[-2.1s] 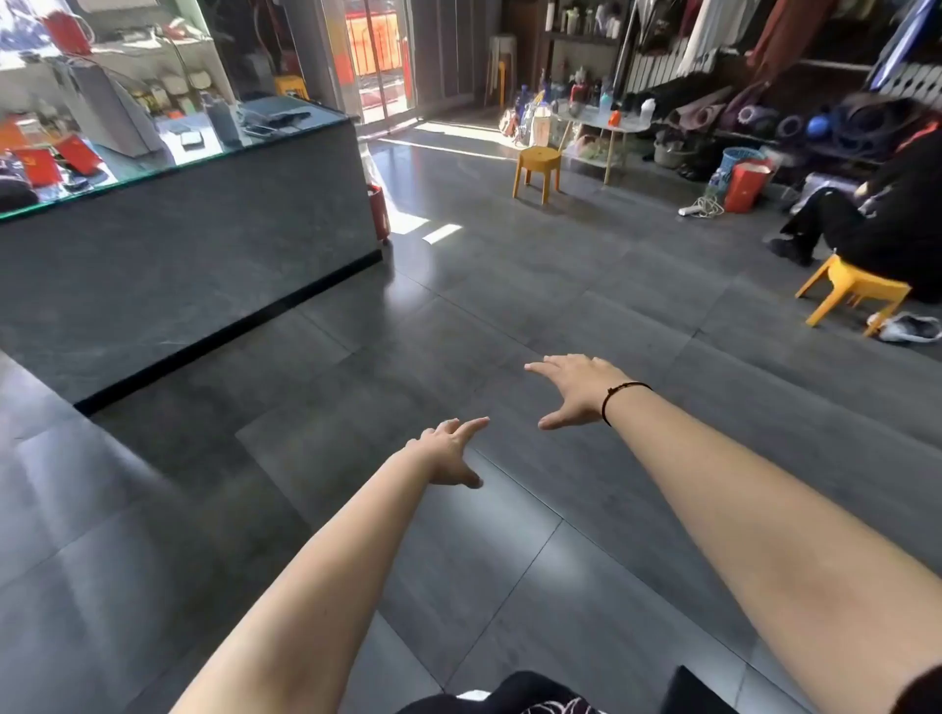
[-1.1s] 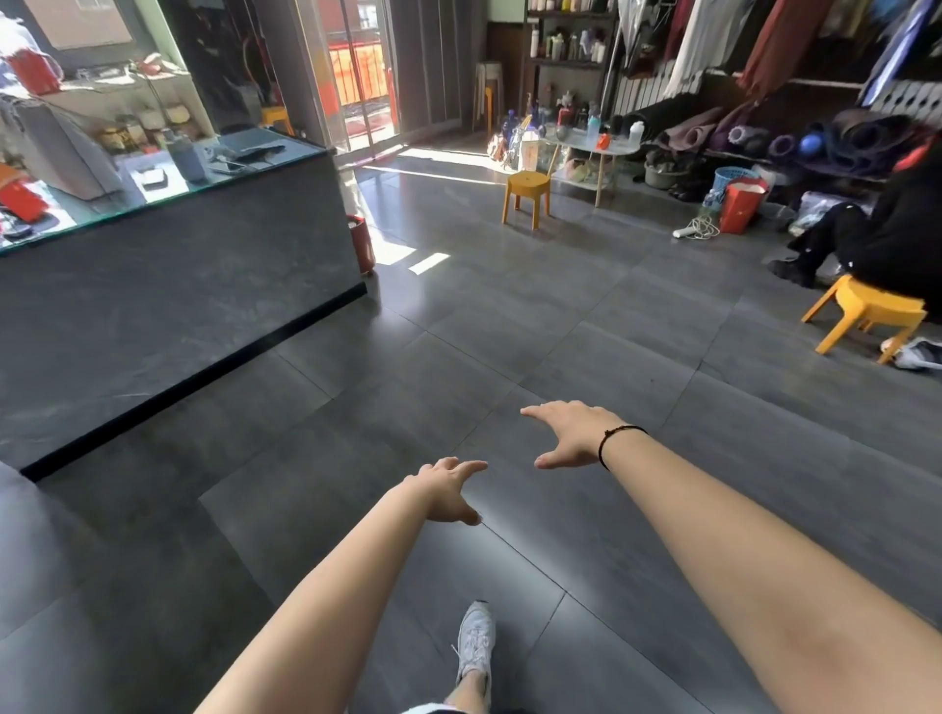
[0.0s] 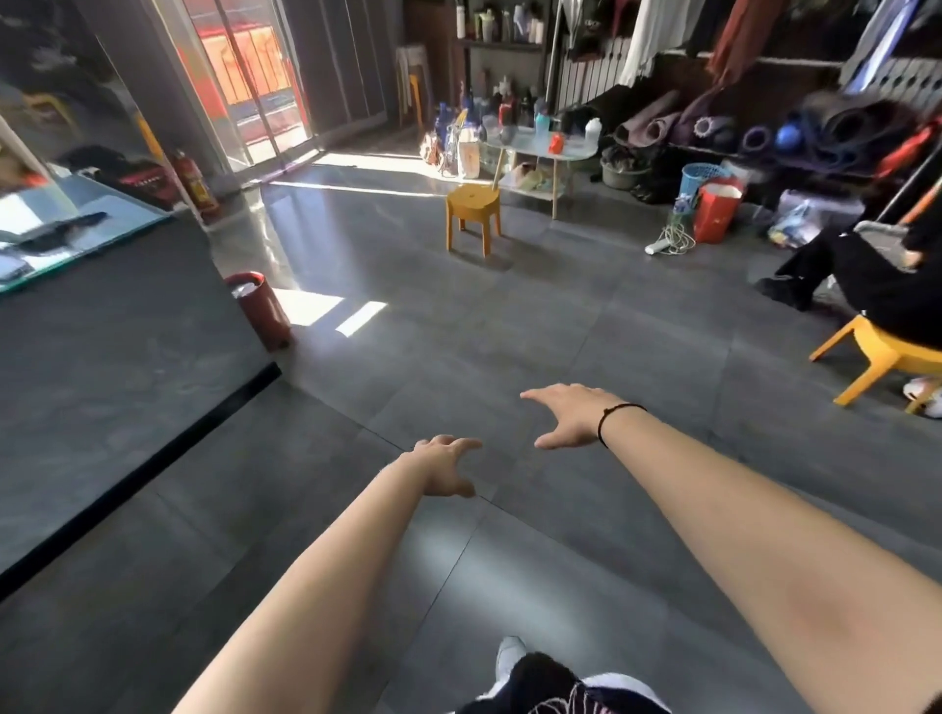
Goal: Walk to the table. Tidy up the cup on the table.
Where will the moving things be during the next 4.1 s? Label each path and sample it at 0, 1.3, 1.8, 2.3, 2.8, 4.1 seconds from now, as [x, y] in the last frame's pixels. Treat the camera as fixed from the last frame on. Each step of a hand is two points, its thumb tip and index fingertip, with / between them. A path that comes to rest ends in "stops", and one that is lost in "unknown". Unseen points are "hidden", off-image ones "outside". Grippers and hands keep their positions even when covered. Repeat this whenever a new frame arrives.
left hand: [473, 492]/[478, 438] [487, 197]/[480, 198] [507, 145]/[500, 150] [516, 109]/[514, 106] [527, 98]/[527, 96] [528, 83]/[534, 84]
right hand: [536, 442]/[522, 390] [509, 174]/[514, 177] [522, 131]/[525, 137] [536, 100]/[539, 99] [542, 87]/[543, 87] [548, 84]/[555, 88]

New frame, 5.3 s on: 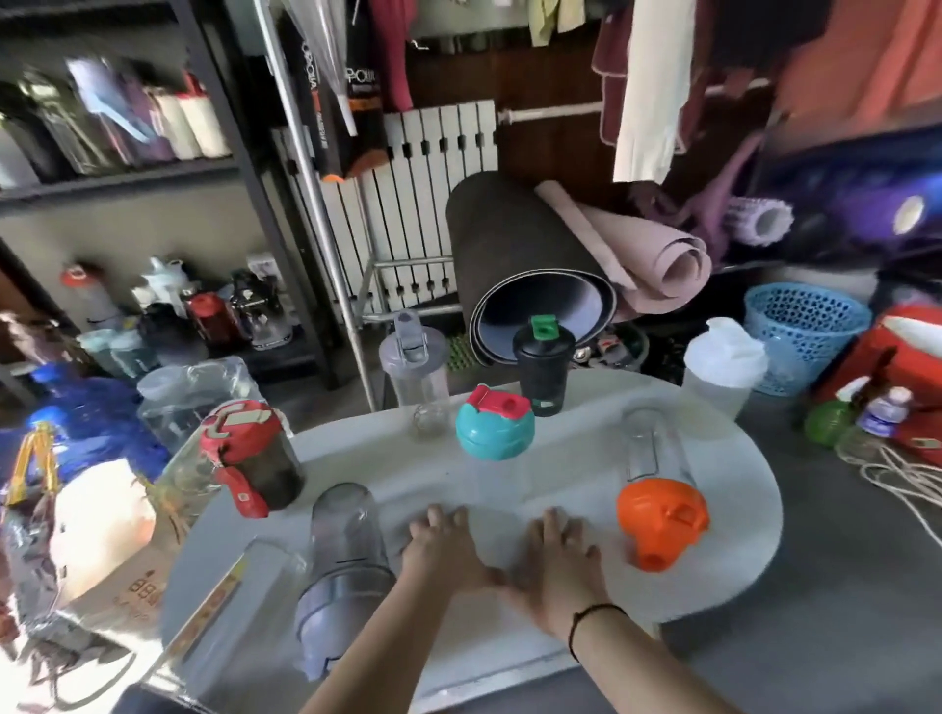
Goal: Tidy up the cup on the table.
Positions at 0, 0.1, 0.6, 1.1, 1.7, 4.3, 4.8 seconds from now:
clear shaker with orange lid: [656, 489] [656, 489] [656, 489] [656, 489] [662, 501] [398, 471] [398, 471]
translucent shaker with white lid: [718, 377] [718, 377] [718, 377] [718, 377] [715, 361] [655, 391] [651, 398]
left hand: [511, 578]/[457, 504] [511, 576]/[458, 502] [503, 576]/[455, 506] [627, 460]/[719, 421] [628, 520]/[689, 473] [659, 540]/[610, 465] [592, 399]/[511, 380]
right hand: [500, 578]/[535, 515] [495, 570]/[538, 515] [532, 553]/[542, 523] [727, 353]/[755, 289] [697, 381]/[732, 326] [624, 426]/[682, 382] [644, 446]/[655, 381]

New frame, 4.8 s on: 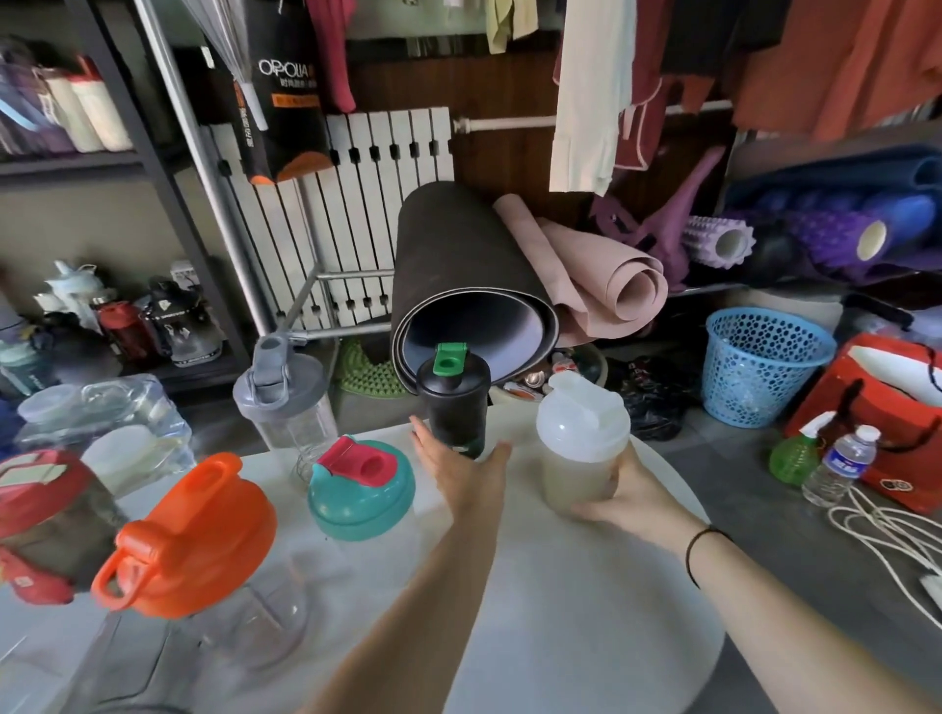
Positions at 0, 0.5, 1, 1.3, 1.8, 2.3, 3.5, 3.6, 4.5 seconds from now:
translucent shaker with white lid: [580, 445] [577, 405] [569, 393] stops
black shaker with green cap: [455, 400] [487, 404] [497, 407] [496, 408] [497, 394] [494, 402] stops
shaker with teal and pink lid: [368, 511] [368, 511] [368, 511] [368, 511] [368, 511] [368, 511] [368, 511] [368, 511] [377, 486]
left hand: [510, 444]/[416, 419] [516, 447]/[460, 420] [516, 455]/[476, 410] [523, 453]/[458, 409] [521, 445]/[454, 402] [537, 442]/[461, 415] [520, 451]/[462, 416] [518, 458]/[459, 418] [445, 521]/[346, 508]
right hand: [561, 512]/[586, 424] [547, 461]/[581, 416] [547, 445]/[578, 407] [548, 444]/[578, 408] [549, 445]/[581, 408] [546, 445]/[577, 407] [559, 462]/[588, 406] [559, 465]/[598, 408] [570, 501]/[607, 459]

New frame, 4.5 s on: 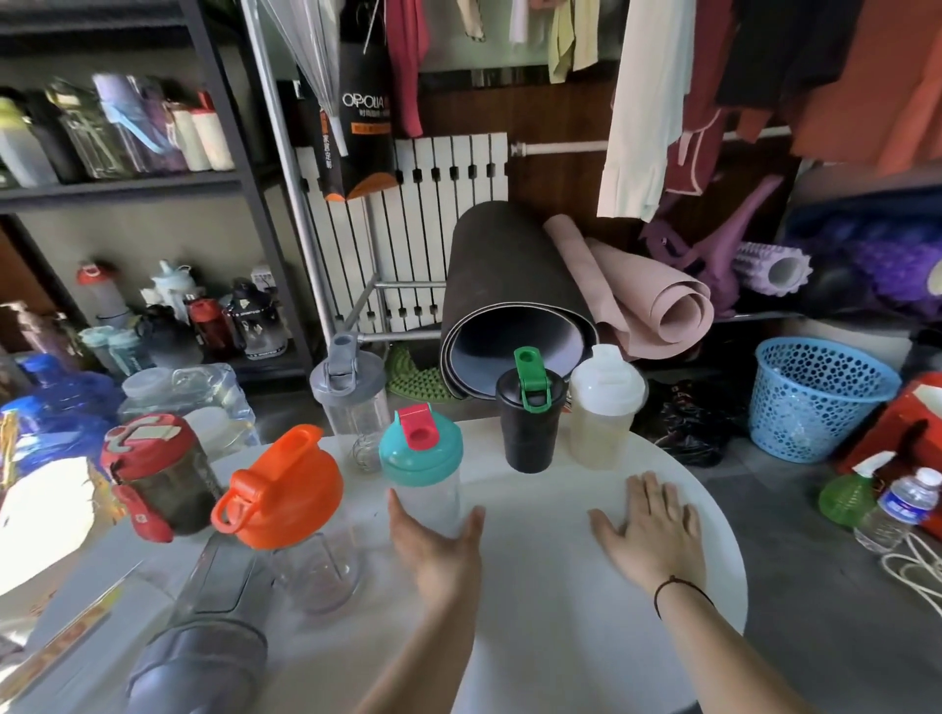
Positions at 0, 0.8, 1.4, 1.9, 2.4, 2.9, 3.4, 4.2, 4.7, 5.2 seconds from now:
clear shaker with orange lid: [297, 524] [297, 524] [297, 524] [297, 524] [297, 524] [297, 524] [297, 524] [297, 524] [300, 509] [427, 470]
shaker with teal and pink lid: [424, 471] [442, 413] [437, 420] [462, 407] [459, 415] [461, 408] [460, 407] stops
left hand: [481, 510]/[395, 490] [482, 447]/[428, 429] [478, 439]/[430, 434] [497, 439]/[419, 408] [482, 464]/[431, 438] [472, 459]/[435, 414] [476, 458]/[431, 420] [476, 670]/[498, 624] outside outside/[496, 674]
right hand: [598, 506]/[637, 471] [596, 503]/[635, 468] [596, 501]/[635, 467] [597, 501]/[636, 466] [596, 501]/[637, 466] [595, 501]/[636, 467] [597, 502]/[636, 467] [550, 603]/[562, 559] [227, 579]/[332, 469] [392, 513]/[437, 439]

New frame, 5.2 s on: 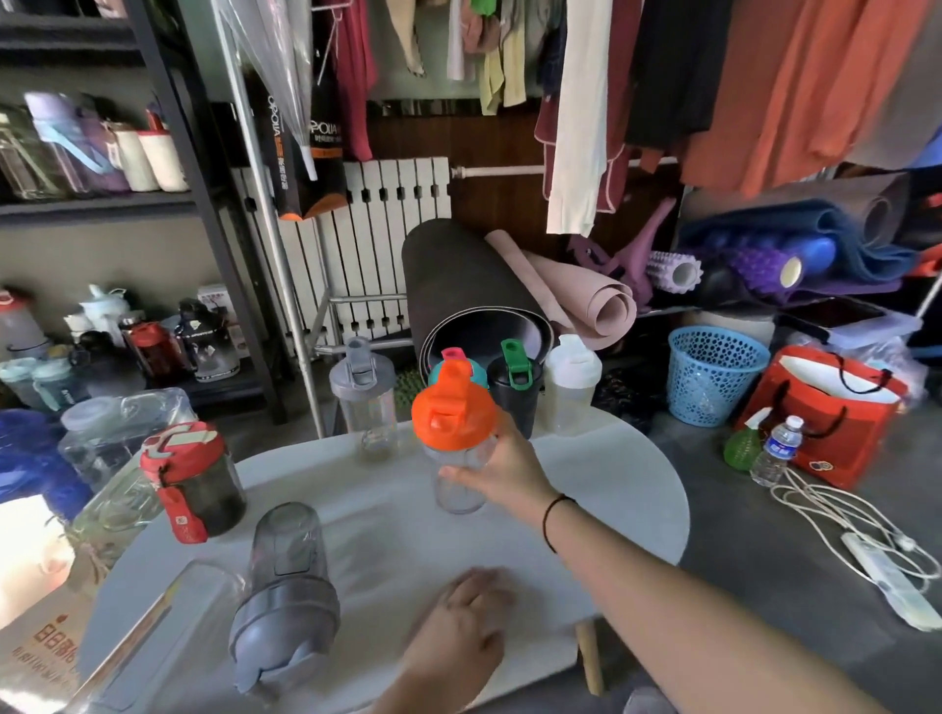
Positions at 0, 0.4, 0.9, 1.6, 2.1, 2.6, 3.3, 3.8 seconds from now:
clear shaker with orange lid: [456, 439] [622, 420] [618, 416] [621, 421] [624, 419] [624, 417] stops
clear gray-lidded shaker with whisk ball: [367, 399] [367, 399] [367, 399] [367, 399] [367, 399] [362, 400] [541, 434] [549, 425]
left hand: [501, 636]/[523, 594] [561, 536]/[536, 478] [623, 462]/[583, 422] [578, 480]/[541, 441] [398, 420]/[312, 421] [389, 416]/[347, 405] [568, 464]/[527, 427] [573, 448]/[530, 417]
right hand: [440, 472]/[464, 413] [608, 451]/[624, 403] [621, 449]/[612, 402] [601, 490]/[633, 428] [573, 516]/[650, 493] [592, 482]/[634, 466] [561, 504]/[568, 476] [558, 501]/[565, 457]

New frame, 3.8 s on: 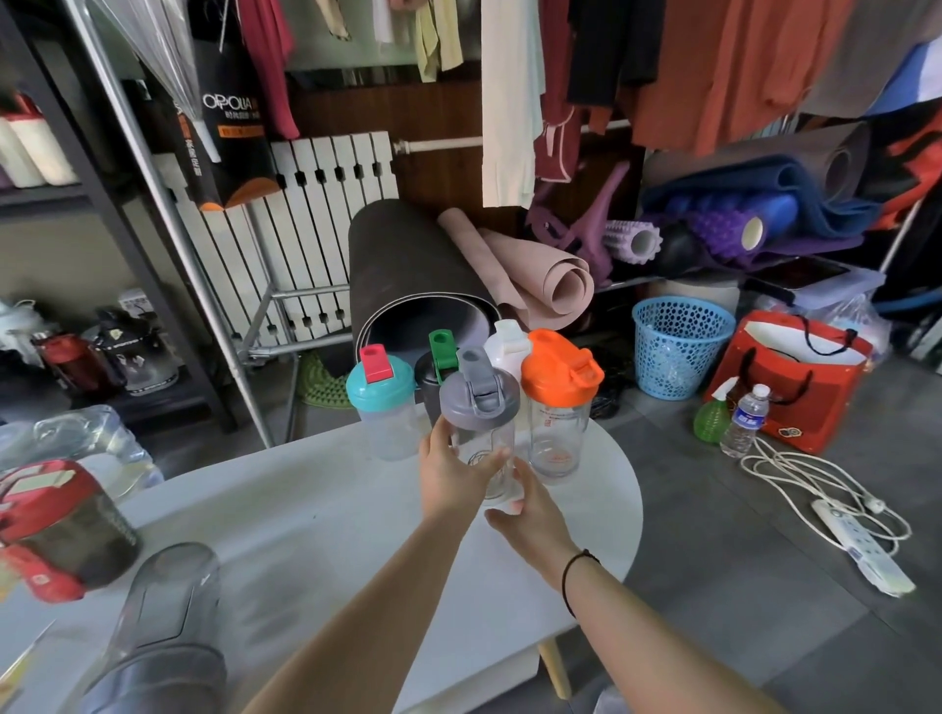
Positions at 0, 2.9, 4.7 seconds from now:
clear gray-lidded shaker with yellow label: [29, 665] [50, 490] [397, 451]
smoky gray shaker with printed logo: [162, 637] [162, 637] [199, 634]
left hand: [507, 449]/[460, 417] [139, 562]/[88, 498] outside/[199, 610]
right hand: [492, 511]/[502, 458] [483, 579]/[528, 504] [496, 593]/[517, 521]

